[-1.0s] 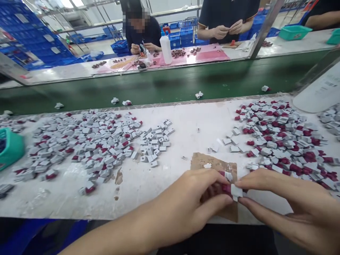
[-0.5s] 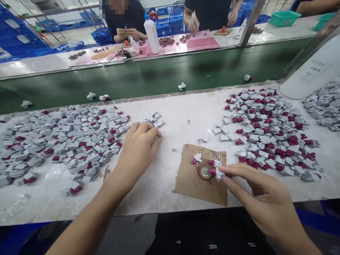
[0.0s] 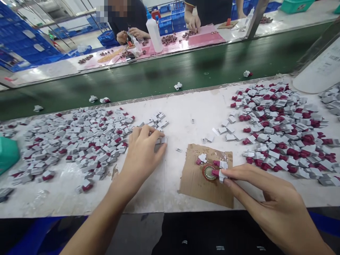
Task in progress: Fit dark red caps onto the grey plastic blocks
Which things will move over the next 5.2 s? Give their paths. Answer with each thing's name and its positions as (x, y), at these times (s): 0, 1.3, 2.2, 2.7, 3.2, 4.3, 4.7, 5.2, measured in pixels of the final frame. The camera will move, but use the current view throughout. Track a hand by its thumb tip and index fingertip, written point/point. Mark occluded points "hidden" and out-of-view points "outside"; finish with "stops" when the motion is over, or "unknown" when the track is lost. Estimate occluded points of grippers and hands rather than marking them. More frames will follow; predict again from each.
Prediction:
grey block with dark red cap: (219, 174) (238, 141) (208, 78) (138, 84) stops
grey block with dark red cap: (247, 74) (247, 74) (223, 67) (226, 96) (235, 170) (238, 149) (239, 140) (233, 139)
small grey plastic block: hidden hidden hidden hidden hidden (188, 138) (223, 141) (223, 140)
left hand: (162, 142)/(163, 140) (230, 153)/(226, 146) (207, 83)/(209, 79) (160, 116)/(160, 114) (167, 115)/(169, 114) (194, 140)/(192, 138) (231, 144)/(226, 139) (229, 146)/(230, 142)
right hand: (229, 182)/(221, 177) (227, 148)/(226, 143) (218, 69)/(219, 70) unknown

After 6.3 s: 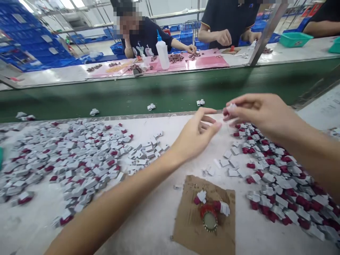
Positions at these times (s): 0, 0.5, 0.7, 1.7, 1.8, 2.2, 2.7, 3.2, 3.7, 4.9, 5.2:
grey block with dark red cap: (229, 110) (218, 220) (233, 217) (238, 251) (233, 253) (222, 254) (250, 231) (246, 223) (223, 124) (182, 121) (182, 121)
grey block with dark red cap: hidden hidden hidden (291, 146) (291, 146) (291, 146) (291, 146) (291, 146) (291, 146) (224, 232) (236, 239)
small grey plastic block: hidden hidden hidden (178, 175) (179, 175) (186, 180) (222, 195) (227, 196) hidden hidden hidden
left hand: (219, 124)/(217, 116) (212, 191)/(210, 189) (173, 154)/(173, 148) (183, 177)/(182, 172) (184, 178)/(183, 174) (196, 186)/(193, 177) (232, 208)/(229, 194) (240, 210)/(240, 200) (222, 127)/(221, 128) (208, 215)/(212, 207) (144, 180)/(142, 175)
right hand: (227, 109)/(227, 111) (217, 204)/(215, 197) (232, 199)/(229, 193) (238, 223)/(235, 208) (236, 226)/(230, 215) (228, 233)/(223, 228) (253, 208)/(247, 196) (242, 202)/(238, 189) (246, 126)/(241, 117) (237, 230)/(231, 212) (246, 239)/(243, 226)

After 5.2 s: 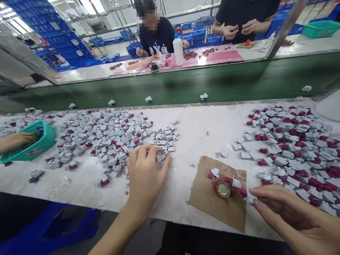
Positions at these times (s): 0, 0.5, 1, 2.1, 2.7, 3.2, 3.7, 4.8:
grey block with dark red cap: (246, 196) (236, 193) (239, 191) (260, 178) (228, 91) (185, 103) stops
grey block with dark red cap: (307, 89) (307, 89) (307, 89) (307, 89) hidden hidden (259, 182) (253, 197)
small grey plastic block: hidden (189, 169) (185, 176) (237, 175) hidden hidden hidden hidden
left hand: (164, 154)/(162, 150) (185, 169)/(187, 172) (187, 176)/(188, 173) (254, 185)/(245, 177) (225, 95)/(225, 93) (179, 133)/(180, 127) (169, 145)/(171, 143) (187, 163)/(188, 169)
right hand: (254, 202)/(252, 194) (244, 197)/(238, 195) (244, 195)/(237, 195) (250, 178)/(250, 178) (250, 93)/(246, 87) unknown

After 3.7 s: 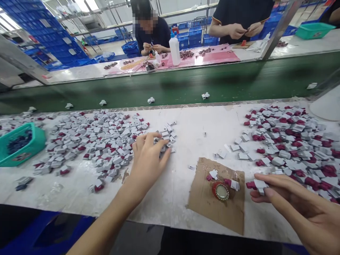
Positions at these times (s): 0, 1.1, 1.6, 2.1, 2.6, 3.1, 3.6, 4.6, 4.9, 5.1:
grey block with dark red cap: (257, 185) (252, 201) (233, 200) (239, 201) (256, 183) (257, 177) (250, 129) (199, 93) stops
grey block with dark red cap: (312, 86) (312, 86) (312, 86) (312, 86) (312, 86) (312, 86) (312, 86) (226, 124) (234, 162) (233, 192)
small grey plastic block: hidden (184, 171) (180, 174) (191, 176) (224, 167) (232, 169) hidden hidden hidden hidden
left hand: (166, 147)/(168, 144) (184, 165)/(185, 172) (184, 176)/(185, 174) (202, 182)/(198, 175) (239, 176)/(238, 168) (250, 185)/(237, 172) (239, 131)/(233, 126) (227, 122)/(228, 123) (235, 157)/(230, 155) (235, 179)/(231, 176)
right hand: (262, 189)/(256, 179) (256, 199)/(253, 192) (241, 199)/(236, 197) (243, 196)/(240, 193) (253, 173)/(252, 170) (249, 173)/(247, 170) (247, 127)/(243, 124) (226, 130)/(227, 127) (236, 162)/(233, 157) (239, 186)/(232, 182)

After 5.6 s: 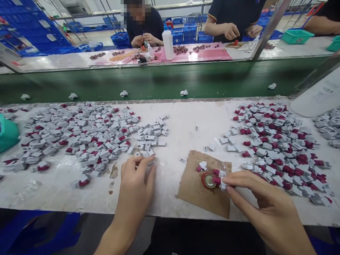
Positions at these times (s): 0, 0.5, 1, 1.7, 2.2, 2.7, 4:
grey block with dark red cap: (220, 183) (220, 181) (236, 172) (239, 165) (228, 127) (203, 91) (164, 87)
grey block with dark red cap: (272, 86) (272, 86) (272, 86) (272, 86) (272, 86) (233, 87) (214, 175)
small grey plastic block: hidden (156, 171) (177, 170) (222, 160) (221, 126) hidden hidden
left hand: (152, 166)/(154, 159) (152, 175)/(154, 173) (179, 172)/(178, 165) (228, 163)/(225, 160) (226, 128)/(227, 127) (203, 92)/(201, 89) (184, 161)/(190, 154)
right hand: (228, 187)/(223, 185) (225, 186)/(220, 188) (236, 174)/(234, 169) (240, 167)/(239, 163) (226, 127)/(224, 125) (224, 89)/(224, 86) (220, 182)/(215, 174)

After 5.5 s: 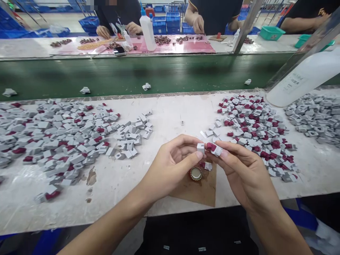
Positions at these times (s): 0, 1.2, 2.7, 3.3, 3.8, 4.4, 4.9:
grey block with dark red cap: (215, 149) (186, 84) (157, 84) stops
grey block with dark red cap: (248, 82) (229, 83) (200, 174) (216, 143) (219, 141) (216, 149) (183, 115)
small grey plastic block: hidden hidden (159, 146) (199, 147) (207, 143) (206, 147) hidden
left hand: (205, 152)/(204, 147) (186, 88)/(184, 85) (156, 146)/(160, 146) (212, 155)/(194, 145) (219, 146)/(211, 140) (218, 153)/(213, 146) (184, 117)/(183, 115)
right hand: (219, 149)/(216, 144) (220, 72)/(220, 73) (207, 180)/(204, 180) (220, 144)/(220, 144) (223, 142)/(224, 140) (216, 151)/(219, 149) (211, 110)/(207, 103)

